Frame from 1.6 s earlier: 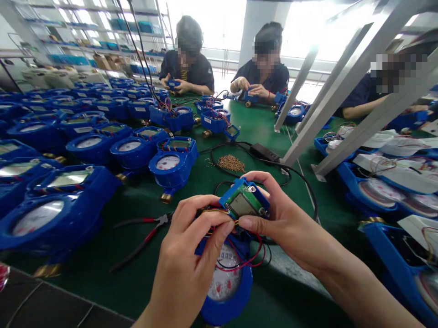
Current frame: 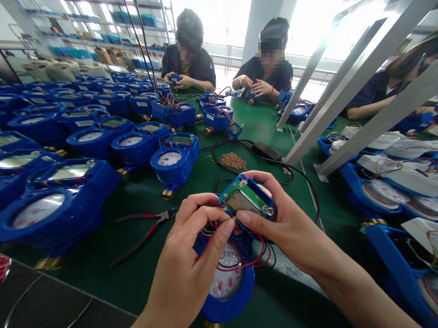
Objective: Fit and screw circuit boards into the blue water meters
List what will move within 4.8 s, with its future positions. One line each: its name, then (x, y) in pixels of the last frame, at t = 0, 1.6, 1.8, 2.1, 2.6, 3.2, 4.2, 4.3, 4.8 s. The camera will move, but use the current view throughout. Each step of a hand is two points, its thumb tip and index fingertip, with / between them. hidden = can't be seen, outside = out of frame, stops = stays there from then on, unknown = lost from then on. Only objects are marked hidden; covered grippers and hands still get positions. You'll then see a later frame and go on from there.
green LCD circuit board in blue tray: (246, 204) hidden (245, 213) (233, 202) (225, 192) (226, 190) (221, 189) stops

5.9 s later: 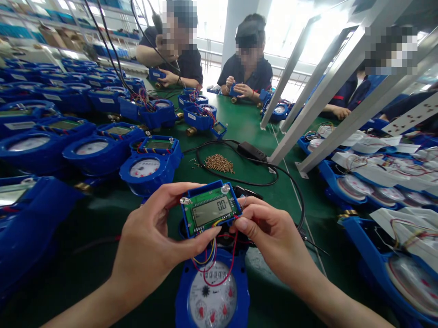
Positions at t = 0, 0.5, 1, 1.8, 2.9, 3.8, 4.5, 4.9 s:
left hand: (214, 223)/(201, 190) (215, 221)/(199, 191) (215, 220)/(202, 191) (216, 223)/(201, 189) (218, 232)/(204, 192) (217, 233)/(201, 191) (216, 228)/(202, 189) (217, 229)/(202, 192)
right hand: (231, 219)/(233, 239) (232, 217)/(235, 230) (228, 231)/(225, 226) (252, 209)/(249, 213) (241, 206)/(245, 218) (243, 213)/(243, 219) (239, 218)/(240, 205) (228, 226)/(241, 206)

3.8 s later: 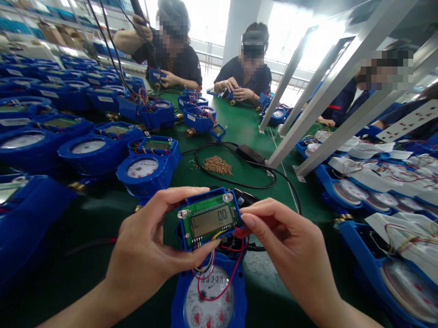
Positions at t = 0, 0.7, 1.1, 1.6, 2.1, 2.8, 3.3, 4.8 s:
green LCD circuit board in blue tray: (210, 219) (210, 216) (210, 214) (212, 207) (218, 222) (216, 218) (218, 223) (214, 225)
left hand: (215, 236)/(200, 193) (213, 231)/(200, 191) (214, 232)/(200, 194) (214, 227)/(204, 193) (216, 244)/(213, 201) (220, 229)/(211, 204) (223, 235)/(211, 208) (217, 245)/(206, 210)
right hand: (242, 216)/(241, 222) (237, 221)/(239, 208) (226, 229)/(240, 209) (228, 223)/(238, 207) (236, 236)/(247, 226) (237, 223)/(246, 220) (231, 254)/(238, 220) (221, 219)/(201, 199)

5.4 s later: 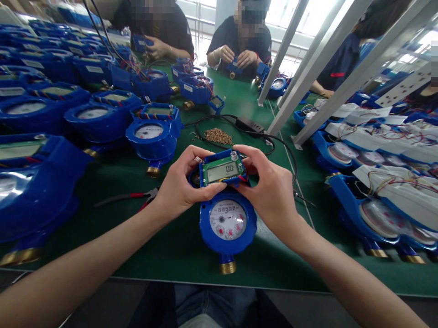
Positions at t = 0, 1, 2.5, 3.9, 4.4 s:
right hand: (233, 183)/(234, 149) (241, 170)/(232, 153) (237, 175)/(235, 179) (252, 179)/(242, 169) (247, 176)/(240, 167)

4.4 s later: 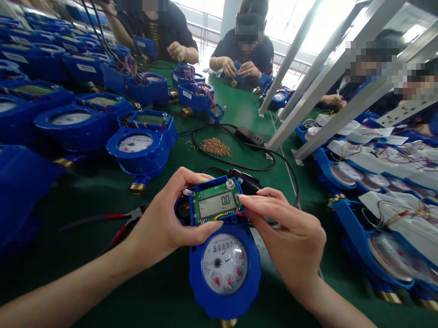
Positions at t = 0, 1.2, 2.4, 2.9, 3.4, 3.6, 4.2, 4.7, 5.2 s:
green LCD circuit board in blue tray: (216, 202) (219, 203) (217, 204) (224, 203) stops
blue water meter with white dial: (222, 251) (230, 248) (222, 251) (231, 248) (232, 246) stops
left hand: (218, 220)/(208, 186) (227, 218)/(211, 190) (222, 219)/(214, 192) (231, 216)/(225, 185) (229, 215)/(226, 186) (230, 214)/(227, 185) stops
right hand: (245, 206)/(236, 199) (252, 208)/(244, 206) (243, 214)/(232, 206) (245, 213)/(241, 185) (250, 215)/(229, 213) (250, 215)/(229, 213) (248, 215)/(228, 214) (246, 219)/(232, 186) (253, 202)/(230, 173)

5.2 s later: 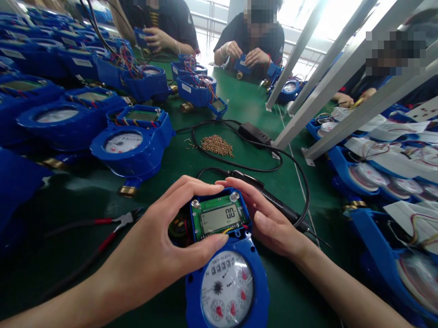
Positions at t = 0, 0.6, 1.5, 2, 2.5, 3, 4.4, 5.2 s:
left hand: (226, 228)/(222, 194) (222, 230)/(227, 198) (214, 226)/(200, 194) (214, 225)/(196, 194) (214, 227)/(197, 195) (216, 227)/(197, 197) (202, 235)/(215, 243) (176, 249)/(171, 206)
right hand: (252, 219)/(227, 179) (221, 228)/(221, 187) (214, 225)/(218, 183) (221, 229)/(220, 183) (218, 229)/(218, 184) (217, 231)/(218, 183) (234, 237)/(229, 231) (231, 233)/(222, 239)

